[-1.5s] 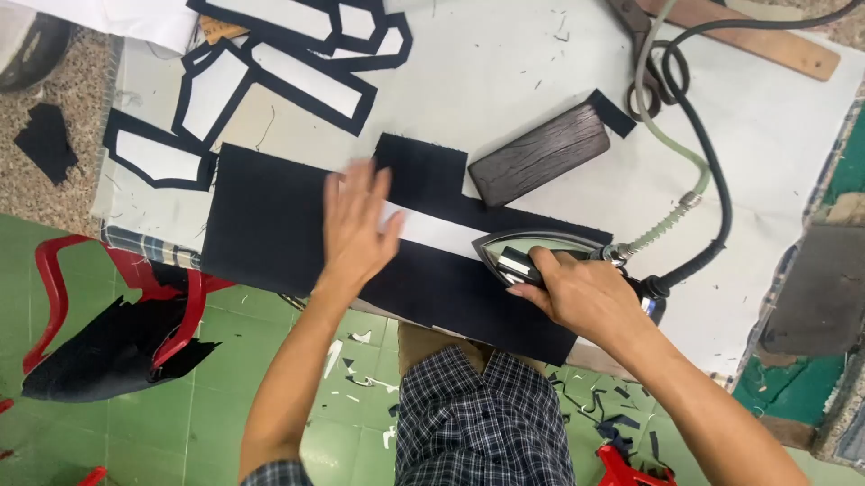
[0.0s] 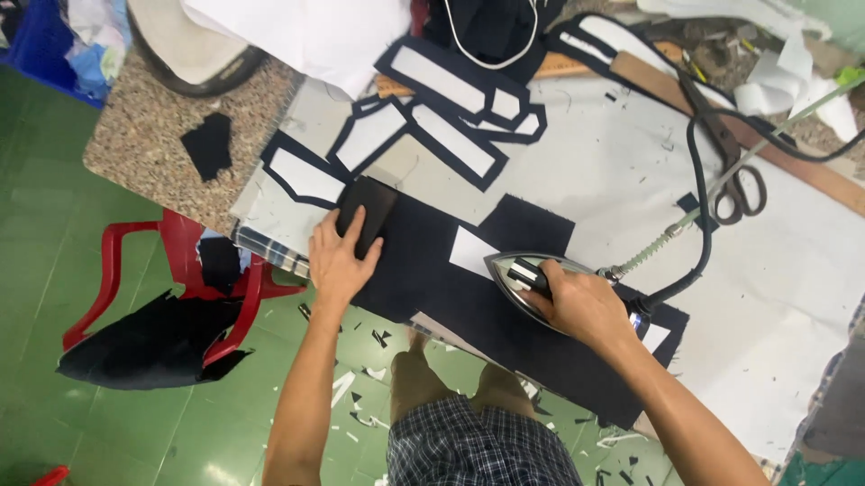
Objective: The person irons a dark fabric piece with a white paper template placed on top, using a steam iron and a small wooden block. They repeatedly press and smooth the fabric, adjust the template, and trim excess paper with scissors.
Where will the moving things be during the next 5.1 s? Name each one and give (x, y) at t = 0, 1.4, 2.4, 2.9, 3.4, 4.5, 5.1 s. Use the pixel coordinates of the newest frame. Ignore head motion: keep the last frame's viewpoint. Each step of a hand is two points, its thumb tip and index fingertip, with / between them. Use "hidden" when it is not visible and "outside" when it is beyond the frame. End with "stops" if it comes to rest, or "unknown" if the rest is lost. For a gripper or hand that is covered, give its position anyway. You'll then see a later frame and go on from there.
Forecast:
steam iron: (557, 290) (560, 309) (570, 304) (659, 342) (636, 334) (565, 297) (611, 318)
dark wooden block: (365, 216) (362, 220) (354, 230) (354, 230) (354, 230) (357, 220) (360, 219)
left hand: (379, 240)/(362, 209) (379, 243)/(360, 215) (493, 294)/(479, 262) (521, 308)/(515, 269) (514, 305)/(509, 266) (396, 240)/(364, 204) (392, 238)/(369, 205)
right hand: (530, 298)/(545, 275) (534, 304)/(545, 284) (533, 298)/(554, 284) (633, 362)/(653, 340) (622, 353)/(638, 331) (546, 311)/(564, 285) (592, 336)/(594, 309)

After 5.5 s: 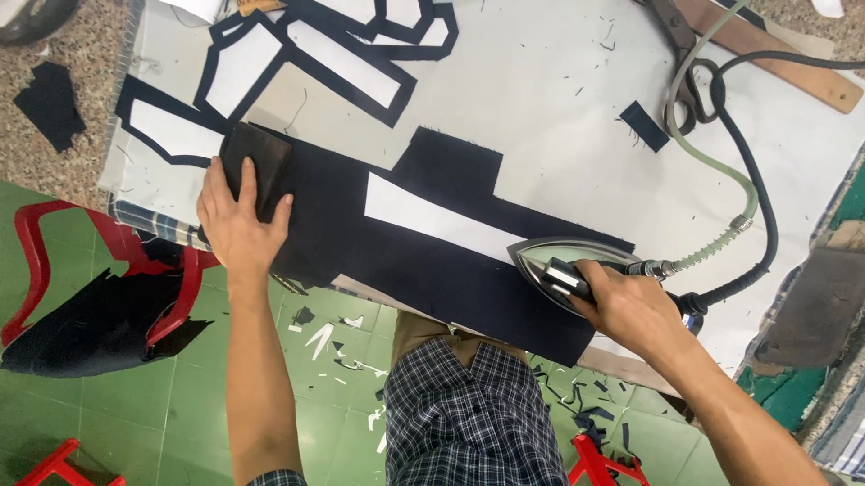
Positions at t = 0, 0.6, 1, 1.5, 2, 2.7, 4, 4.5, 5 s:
steam iron: (592, 278) (460, 234) (459, 236) (533, 260) (596, 283) (496, 242) (376, 222) (351, 207) (348, 206)
dark wooden block: (251, 175) (241, 175) (240, 175) (395, 206) (398, 207) (231, 171) (211, 169) (210, 171) (200, 176)
small rectangular dark fabric with white panel: (343, 63) (343, 63) (343, 63) (343, 63) (343, 63) (343, 63) (343, 63) (343, 63) (351, 46)
left hand: (291, 194)/(251, 160) (282, 192)/(244, 160) (278, 192)/(244, 160) (399, 231)/(398, 199) (400, 229)/(403, 197) (265, 182)/(235, 147) (262, 185)/(224, 148) (257, 197)/(240, 160) (367, 68)/outside
right hand: (578, 302)/(581, 271) (444, 250)/(445, 219) (447, 251)/(447, 222) (514, 277)/(509, 246) (584, 300)/(582, 274) (485, 262)/(482, 236) (352, 210)/(378, 173) (341, 169)/(382, 180) (345, 173)/(377, 195)

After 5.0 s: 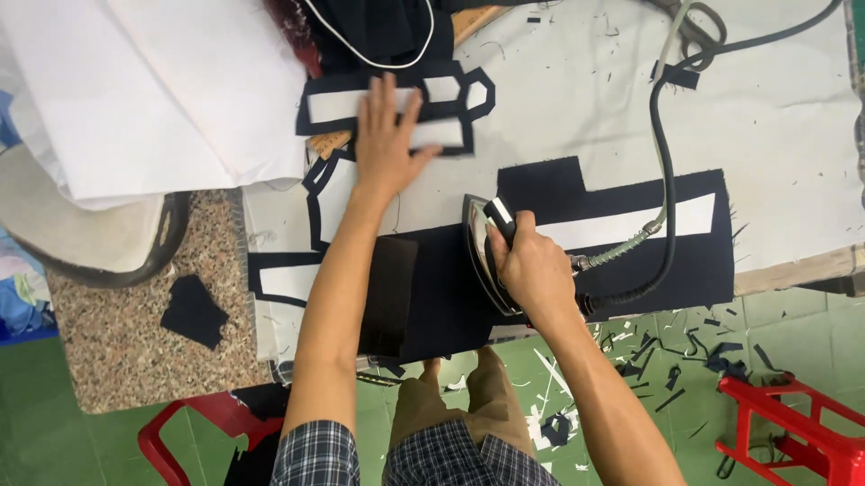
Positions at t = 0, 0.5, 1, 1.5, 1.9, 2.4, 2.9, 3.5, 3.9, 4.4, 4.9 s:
steam iron: (503, 257) (503, 256) (505, 263) (502, 273) stops
small rectangular dark fabric with white panel: (419, 136) (400, 126) stops
left hand: (442, 145)/(418, 86) (421, 251)/(379, 210) (412, 302)/(395, 274) (419, 293)/(403, 261) stops

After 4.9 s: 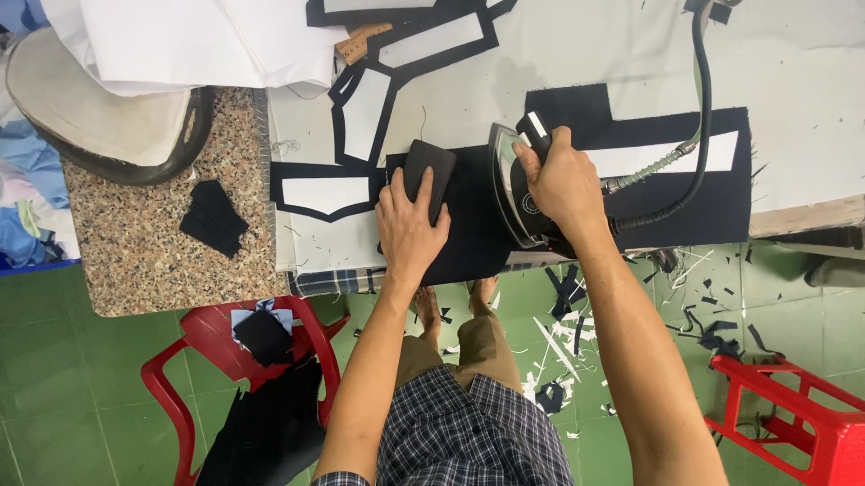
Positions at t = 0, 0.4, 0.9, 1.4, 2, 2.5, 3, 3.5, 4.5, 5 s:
steam iron: (527, 186) (527, 187) (527, 187) (527, 186) (524, 173) (519, 158) (640, 143) (767, 81) (793, 84) (816, 106)
dark wooden block: (424, 185) (424, 184) (425, 184) (424, 184) (405, 195) (429, 242) (482, 188) (462, 133) (430, 126) (430, 126)
left hand: (442, 206)/(429, 171) (443, 205)/(429, 171) (443, 206)/(429, 172) (443, 206)/(429, 172) (430, 203)/(407, 178) (455, 234)/(427, 230) (505, 197)/(495, 166) (493, 163)/(478, 147) (567, 188)/(542, 157) (580, 199)/(566, 166)
right hand: (517, 149)/(550, 151) (516, 150)/(549, 152) (517, 149)/(549, 153) (513, 151)/(548, 151) (499, 164)/(522, 139) (499, 166)/(511, 142) (640, 148)/(642, 118) (783, 41)/(807, 26) (833, 88)/outside (844, 77)/outside

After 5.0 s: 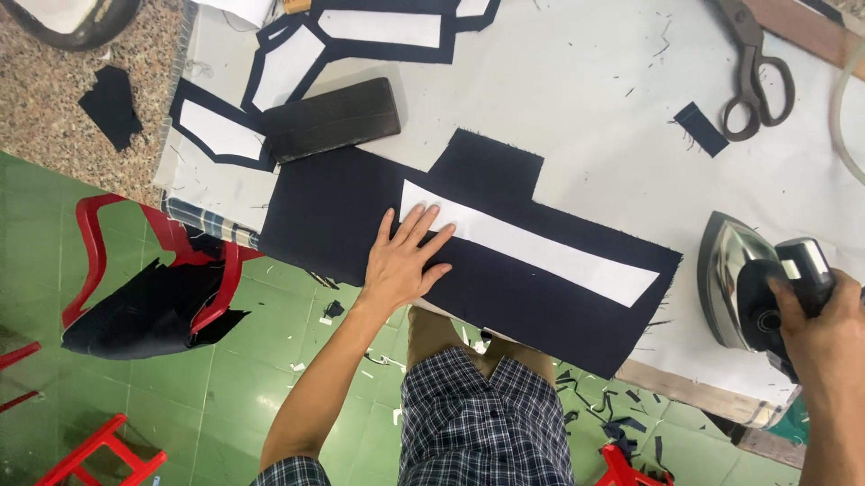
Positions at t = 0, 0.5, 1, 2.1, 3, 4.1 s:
steam iron: (760, 290) (744, 283) stops
large dark fabric with long white strip: (470, 250) (470, 250) (469, 245) (474, 244) (472, 244) (451, 234)
left hand: (452, 262)/(455, 224) (399, 199)/(393, 178) (414, 234)/(413, 192) (405, 245)/(407, 195) (395, 243)/(386, 188) (375, 245)/(361, 199)
right hand: (776, 282)/(825, 276) (677, 279)/(709, 266) (491, 262)/(508, 243) (444, 258)/(465, 236) (434, 245)/(459, 226) (487, 264)/(515, 232)

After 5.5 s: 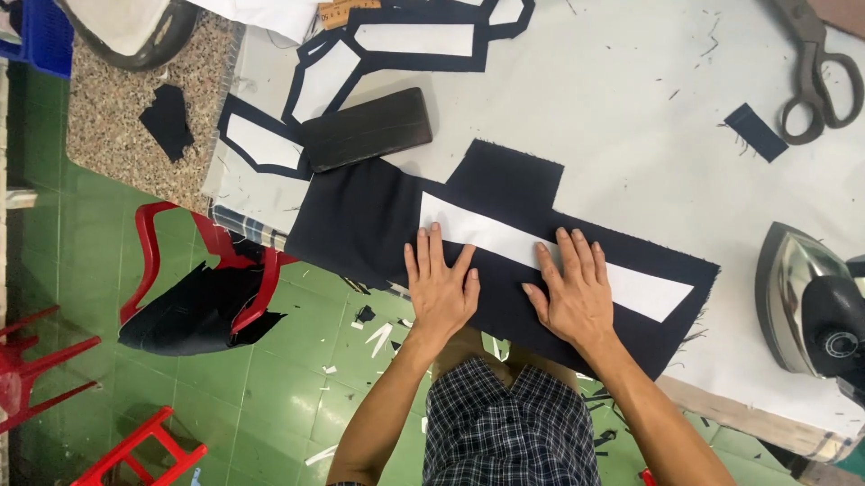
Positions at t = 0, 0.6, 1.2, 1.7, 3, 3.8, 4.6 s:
large dark fabric with long white strip: (500, 257) (497, 253) (496, 250) (489, 253) (464, 245) (464, 244) (491, 253)
left hand: (473, 268)/(473, 242) (401, 254)/(381, 226) (439, 255)/(437, 224) (427, 273)/(414, 245) (435, 258)/(397, 219) (439, 252)/(430, 224) (410, 235)/(401, 192)
right hand: (523, 284)/(536, 244) (523, 284)/(537, 242) (523, 285)/(538, 244) (527, 285)/(540, 261) (420, 217)/(433, 216) (476, 268)/(498, 228) (534, 309)/(548, 266)

